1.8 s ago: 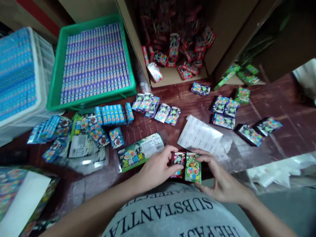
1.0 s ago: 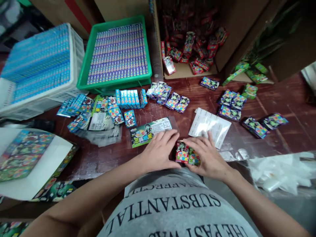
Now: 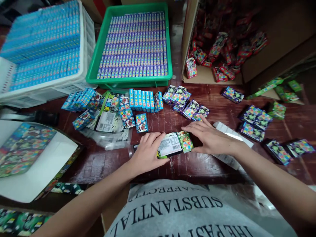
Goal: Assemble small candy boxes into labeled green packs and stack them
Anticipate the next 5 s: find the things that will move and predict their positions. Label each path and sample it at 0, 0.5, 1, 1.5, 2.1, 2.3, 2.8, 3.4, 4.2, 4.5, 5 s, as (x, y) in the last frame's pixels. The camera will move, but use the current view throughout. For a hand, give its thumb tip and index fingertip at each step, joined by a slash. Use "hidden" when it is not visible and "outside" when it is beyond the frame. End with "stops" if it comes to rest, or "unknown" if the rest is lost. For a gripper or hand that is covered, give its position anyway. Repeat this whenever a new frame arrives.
green candy box: (186, 142) (183, 120) hidden hidden hidden hidden hidden hidden hidden hidden hidden
green labeled candy pack: (160, 146) (168, 133) (180, 150) (183, 146) (195, 146) (207, 150) (212, 153) (214, 153) (181, 134) (182, 157) (186, 155)
white sticker sheet: (232, 144) (232, 144) (232, 144) (232, 144) (232, 144) (229, 142) (225, 145) (227, 140) (233, 142) stops
left hand: (166, 159)/(166, 135) (177, 147)/(164, 120) (177, 136)/(170, 126) (176, 126)/(177, 122) (191, 130)/(189, 130) (210, 130)/(208, 132) (224, 136)/(221, 137) (220, 138)/(220, 136) (157, 145)/(154, 129) (172, 144)/(168, 131) (176, 133)/(176, 128)
right hand: (193, 150)/(182, 129) (190, 137)/(186, 116) (192, 136)/(187, 129) (196, 131)/(195, 123) (210, 132)/(204, 132) (237, 128)/(229, 122) (241, 132)/(238, 135) (228, 139)/(233, 119) (208, 133)/(230, 111) (196, 136)/(204, 109) (199, 137)/(217, 112)

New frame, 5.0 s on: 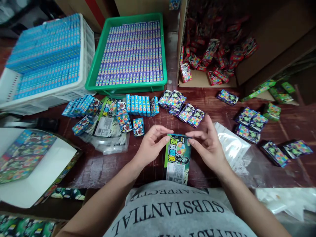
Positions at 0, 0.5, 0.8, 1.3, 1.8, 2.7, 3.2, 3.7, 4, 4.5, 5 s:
green labeled candy pack: (178, 159) (181, 161) (182, 164) (180, 170) (71, 170) (23, 171) stops
green labeled candy pack: (108, 117) (108, 117) (108, 117) (108, 117) (108, 117) (108, 117) (103, 133) (132, 139) (158, 147) (156, 161) (158, 150)
left hand: (170, 137)/(170, 132) (178, 136)/(176, 136) (179, 146)/(178, 141) (178, 148)/(180, 147) (23, 163)/(27, 155) (50, 163)/(62, 158) (71, 142)/(72, 137) unknown
right hand: (192, 140)/(209, 115) (193, 137)/(203, 114) (203, 146)/(203, 125) (187, 148)/(188, 141) (124, 142)/(121, 128) (116, 147)/(110, 136) (97, 160)/(92, 158) (133, 191)/(111, 173) (160, 133)/(157, 118) (164, 151)/(169, 151) (158, 144)/(162, 141)

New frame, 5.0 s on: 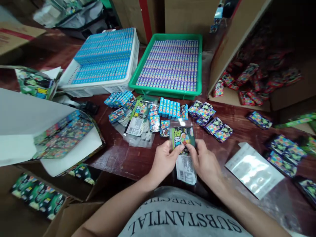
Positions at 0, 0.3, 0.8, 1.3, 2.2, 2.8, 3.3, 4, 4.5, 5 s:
green labeled candy pack: (184, 153) (154, 158) (158, 158) (174, 150) (174, 149) (177, 148) (165, 148) (166, 150) (172, 156) (179, 154)
blue candy box: (165, 128) (164, 129) (184, 145) (208, 155) (212, 150) (212, 154) (201, 150) (198, 153) (197, 159) hidden
purple candy box: (223, 132) (223, 132) (223, 132) (223, 132) (223, 132) (226, 136) (212, 153) (209, 156) (206, 162) (202, 158)
left hand: (183, 147)/(182, 143) (151, 153)/(151, 150) (150, 177)/(160, 155) (185, 168)/(184, 139) (185, 162)/(183, 140) (197, 167)/(193, 137) (198, 159)/(203, 139) (171, 165)/(172, 140) (175, 169)/(179, 144) (181, 168)/(187, 145)
right hand: (188, 147)/(189, 145) (161, 142)/(161, 129) (189, 159)/(188, 131) (212, 166)/(213, 143) (215, 159)/(209, 141) (225, 142)/(228, 121) (219, 165)/(215, 143) (204, 166)/(201, 139) (200, 170)/(195, 149) (211, 169)/(207, 151)

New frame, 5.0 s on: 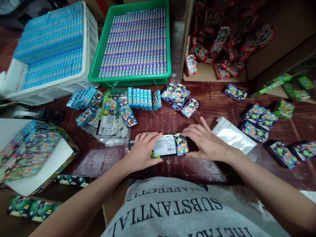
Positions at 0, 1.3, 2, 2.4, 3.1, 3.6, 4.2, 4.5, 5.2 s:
green labeled candy pack: (156, 146) (168, 135) (168, 135) (168, 135) (168, 135) (168, 135) (168, 135) (168, 135) (161, 142)
purple candy box: (235, 93) (240, 89) (212, 111) (220, 105) stops
green candy box: (266, 89) (268, 83) (261, 98) (289, 102) (241, 157) (216, 168) (220, 173) (203, 174) (202, 149)
red candy box: (222, 71) (222, 71) (222, 71) (220, 64) (209, 155) (195, 163) (188, 171) (188, 169) (190, 144)
left hand: (161, 159)/(163, 135) (235, 95)/(250, 84) (215, 108)/(217, 99) (232, 76)/(228, 61) (218, 148)/(213, 147) (202, 177)/(204, 147) (198, 170)/(181, 160) (190, 185)/(194, 153) (169, 156)/(173, 133)
right hand: (188, 154)/(182, 137) (259, 88)/(286, 71) (257, 108)/(270, 95) (280, 109)/(294, 85) (230, 162)/(248, 153) (218, 179)/(217, 159) (216, 185)/(221, 159) (196, 188)/(197, 156) (190, 157)/(191, 136)

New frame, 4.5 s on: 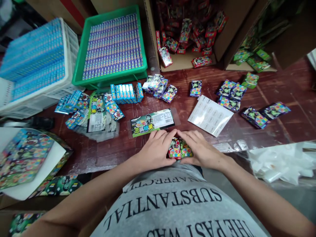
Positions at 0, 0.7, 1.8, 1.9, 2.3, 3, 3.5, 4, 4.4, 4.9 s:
green labeled candy pack: (153, 122) (146, 129) (147, 127) (149, 125) (153, 121) (155, 124) (157, 123) (156, 123) (161, 129) (164, 126)
green candy box: (186, 148) (180, 126) (173, 108) (170, 110) (170, 107) (169, 101) (168, 96) (158, 98) hidden hidden
red candy box: (174, 148) (168, 123) hidden hidden hidden hidden hidden hidden hidden hidden
left hand: (175, 160)/(175, 132) (154, 139)/(154, 117) (154, 135)/(154, 113) (155, 133)/(153, 110) (160, 127)/(154, 105) (157, 111)/(161, 104) (158, 100)/(158, 106) (152, 108)/(149, 98) (155, 113)/(155, 111) (159, 107)/(160, 106)
right hand: (181, 161)/(176, 131) (171, 134)/(169, 116) (176, 119)/(169, 103) (176, 118)/(171, 101) (178, 115)/(169, 97) (180, 108)/(163, 94) (178, 103)/(161, 90) (168, 109)/(160, 90) (168, 112)/(168, 108) (174, 108)/(172, 104)

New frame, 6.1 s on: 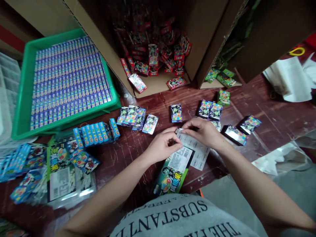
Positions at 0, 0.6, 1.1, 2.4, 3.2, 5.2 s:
white sticker sheet: (195, 149) (191, 154) (179, 142) (156, 176) (156, 176) hidden
green labeled candy pack: (173, 170) (171, 170) (170, 170) (134, 187) (146, 202) outside
left hand: (182, 147)/(180, 147) (177, 145)/(174, 144) (172, 148)/(173, 146) (137, 214)/(127, 185) (133, 178)/(135, 170) outside/(105, 218)
right hand: (181, 132)/(182, 131) (184, 136)/(180, 118) (181, 147)/(177, 128) (146, 170)/(160, 135) (154, 175)/(164, 140) unknown

